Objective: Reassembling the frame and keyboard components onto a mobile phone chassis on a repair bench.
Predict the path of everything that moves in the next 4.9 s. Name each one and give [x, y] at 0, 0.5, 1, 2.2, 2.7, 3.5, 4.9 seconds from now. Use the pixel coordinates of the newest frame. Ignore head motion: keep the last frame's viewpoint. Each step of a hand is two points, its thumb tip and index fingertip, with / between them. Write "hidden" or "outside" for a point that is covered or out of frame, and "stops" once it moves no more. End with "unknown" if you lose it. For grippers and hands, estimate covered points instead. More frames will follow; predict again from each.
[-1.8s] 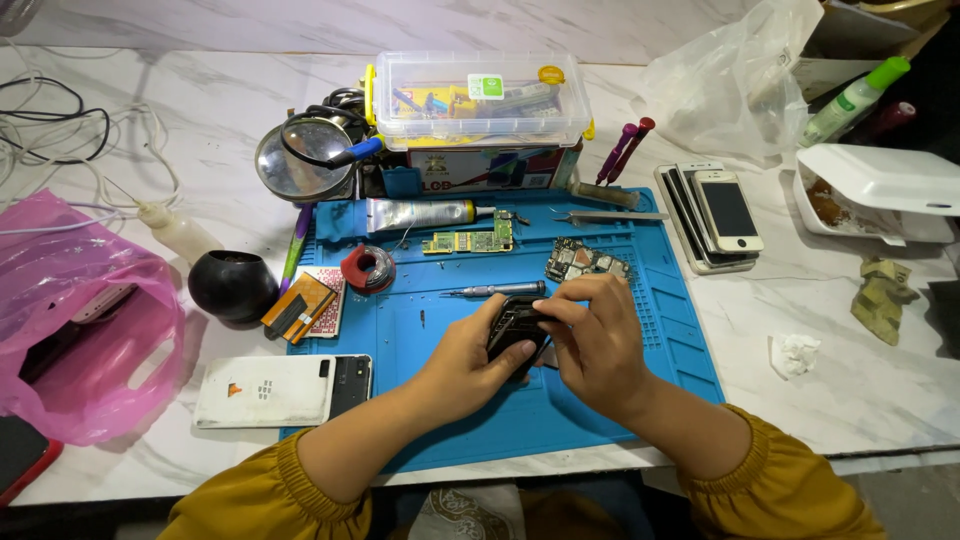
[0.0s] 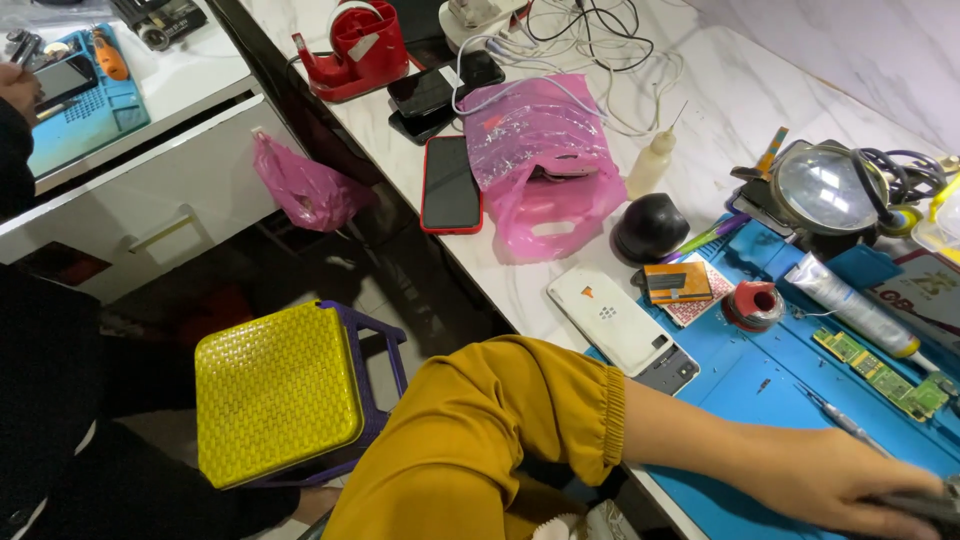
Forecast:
black BlackBerry keyboard phone: [927, 507] [867, 478] [905, 491] [898, 515] [895, 518] [907, 524] outside
small black phone end cap: hidden outside outside [953, 499] [948, 498] outside outside
left hand: [901, 521]/[956, 513] [885, 466]/[896, 456] [939, 492]/[957, 496] [938, 521]/[929, 535] [948, 535]/outside [918, 527]/[894, 526] outside

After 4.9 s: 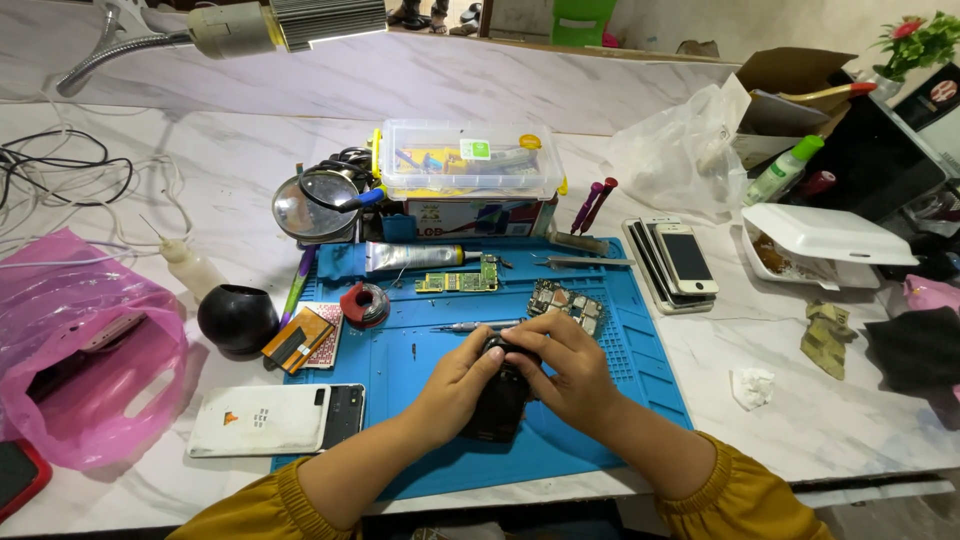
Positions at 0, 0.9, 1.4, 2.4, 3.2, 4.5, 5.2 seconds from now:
left hand: [511, 348]/[525, 361] [493, 349]/[508, 343] [496, 352]/[510, 344] [497, 347]/[517, 345] [491, 352]/[501, 348] [487, 350]/[503, 359] [489, 353]/[499, 362]
right hand: [508, 353]/[505, 335] [517, 359]/[525, 348] [517, 355]/[522, 351] [535, 328]/[518, 327] [519, 359]/[520, 337] [519, 356]/[522, 340] [518, 354]/[512, 351]

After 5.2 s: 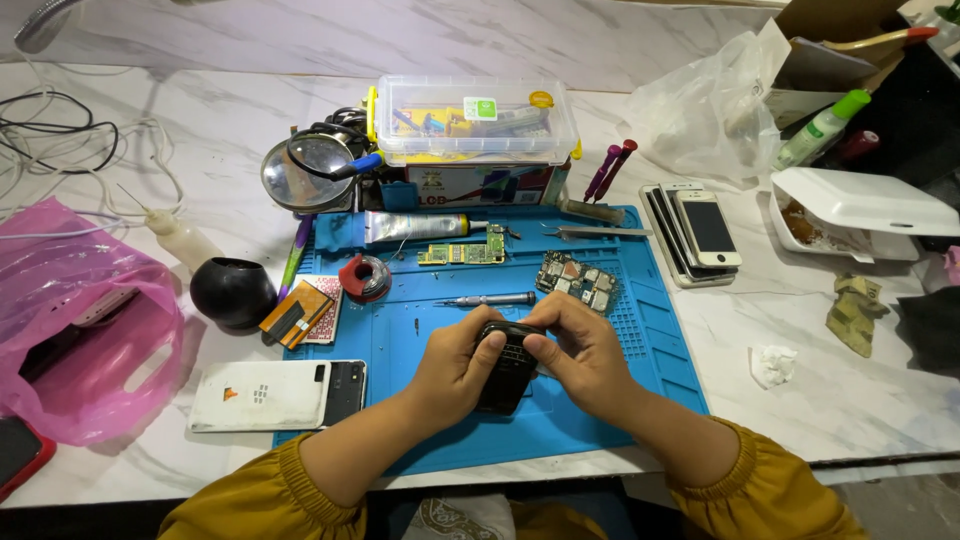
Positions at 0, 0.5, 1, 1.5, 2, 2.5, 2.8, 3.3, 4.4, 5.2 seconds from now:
black BlackBerry keyboard phone: [507, 369] [505, 366] [510, 365] [530, 362] [525, 395] [508, 384] [509, 373] [515, 319] [546, 310] [546, 314]
small black phone end cap: [513, 326] [512, 323] [514, 324] [530, 357] [533, 372] [511, 325] [508, 323] [474, 297] [494, 323] [500, 337]
left hand: [498, 331]/[508, 341] [494, 325]/[507, 338] [498, 329]/[508, 339] [528, 376]/[528, 339] [521, 377]/[532, 360] [503, 325]/[505, 321] [498, 327]/[499, 316] [477, 309]/[471, 291] [487, 325]/[500, 286] [505, 342]/[512, 297]
right hand: [528, 333]/[522, 329] [540, 326]/[515, 320] [519, 341]/[521, 324] [532, 374]/[539, 345] [534, 388]/[536, 359] [519, 327]/[524, 332] [525, 331]/[517, 326] [528, 322]/[531, 294] [542, 306]/[568, 276] [544, 301]/[562, 272]

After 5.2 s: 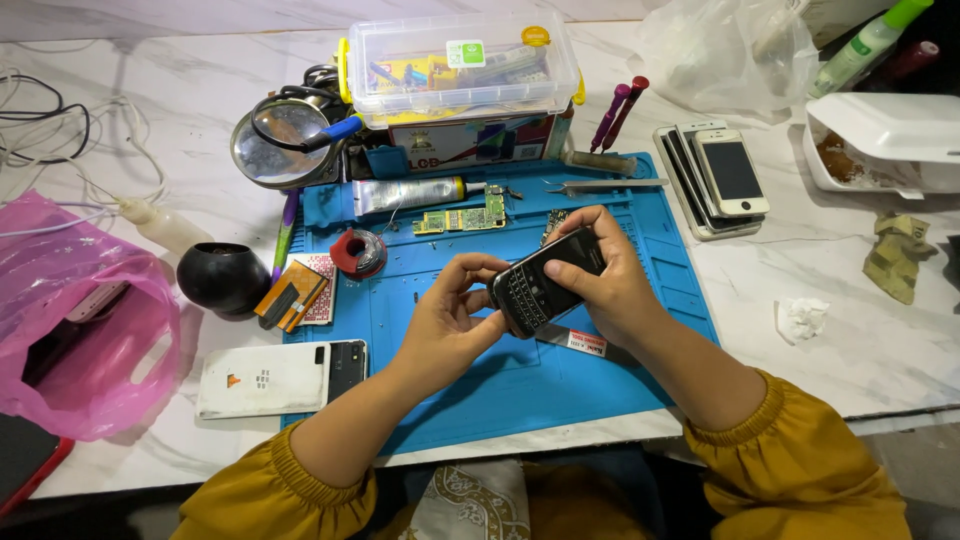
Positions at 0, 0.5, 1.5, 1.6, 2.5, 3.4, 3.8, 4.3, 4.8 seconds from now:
small black phone end cap: [501, 307] [503, 304] [495, 300] [495, 299] [486, 294] [487, 291] stops
left hand: [506, 313]/[510, 264] [512, 308]/[509, 264] [505, 301]/[500, 262] [504, 300]/[501, 260] [497, 301]/[498, 260] [501, 295]/[495, 248] [496, 303]/[499, 242] [500, 302]/[491, 255] [515, 311]/[492, 252]
right hand: [547, 266]/[566, 232] [549, 270]/[574, 233] [533, 297]/[569, 236] [532, 294]/[568, 235] [524, 294]/[565, 245] [529, 291]/[571, 231] [536, 266]/[557, 229] [552, 255]/[571, 231] [550, 255]/[570, 229]

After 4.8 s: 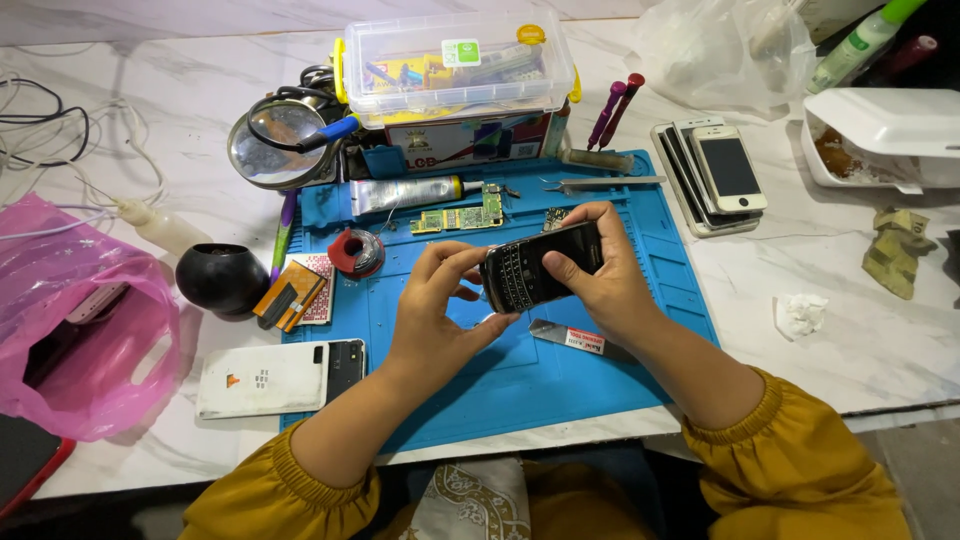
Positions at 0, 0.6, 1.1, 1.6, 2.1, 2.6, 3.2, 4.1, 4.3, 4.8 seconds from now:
black BlackBerry keyboard phone: [542, 268] [539, 275] [538, 277] [539, 276] [537, 276] [542, 270] [536, 275] [522, 281] [516, 287] [515, 292]
left hand: [513, 310]/[489, 251] [504, 305]/[489, 255] [502, 310]/[492, 259] [509, 313]/[492, 260] [508, 311]/[491, 260] [481, 297]/[477, 239] [483, 285]/[486, 262] [484, 283]/[488, 264] [485, 288]/[496, 270] [492, 291]/[502, 272]
right hand: [547, 254]/[567, 228] [541, 261]/[558, 233] [538, 264]/[558, 234] [529, 288]/[562, 234] [529, 285]/[558, 237] [538, 273]/[572, 231] [531, 282]/[569, 238] [519, 285]/[520, 259] [520, 289]/[509, 267] [520, 292]/[514, 272]

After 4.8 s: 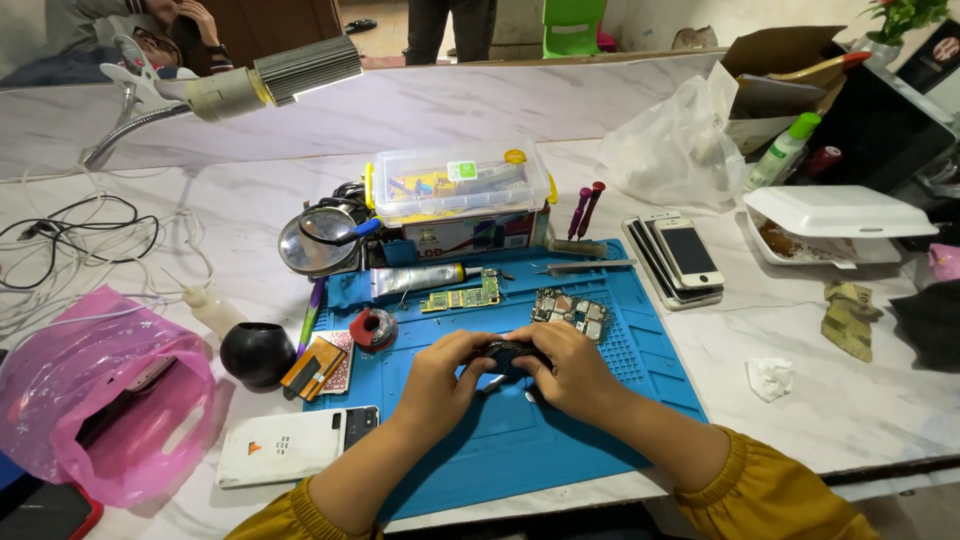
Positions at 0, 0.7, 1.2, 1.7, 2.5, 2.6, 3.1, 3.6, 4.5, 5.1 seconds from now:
black BlackBerry keyboard phone: [509, 357] [515, 382] [519, 381] [526, 386] [539, 388] [541, 388] [539, 388] [523, 376] [504, 361] [512, 351]
left hand: [489, 356]/[497, 339] [517, 393]/[514, 373] [512, 381]/[512, 373] [515, 383]/[514, 368] [517, 391]/[534, 403] [522, 396]/[537, 405] [517, 391]/[526, 412] [501, 378]/[527, 367] [497, 356]/[509, 364] [506, 374]/[499, 349]
right hand: [514, 358]/[508, 340] [516, 396]/[528, 377] [513, 396]/[547, 386] [532, 381]/[552, 385] [555, 336]/[541, 370] [557, 333]/[535, 366] [552, 330]/[526, 361] [523, 376]/[509, 368] [498, 398]/[503, 393] [537, 331]/[544, 339]

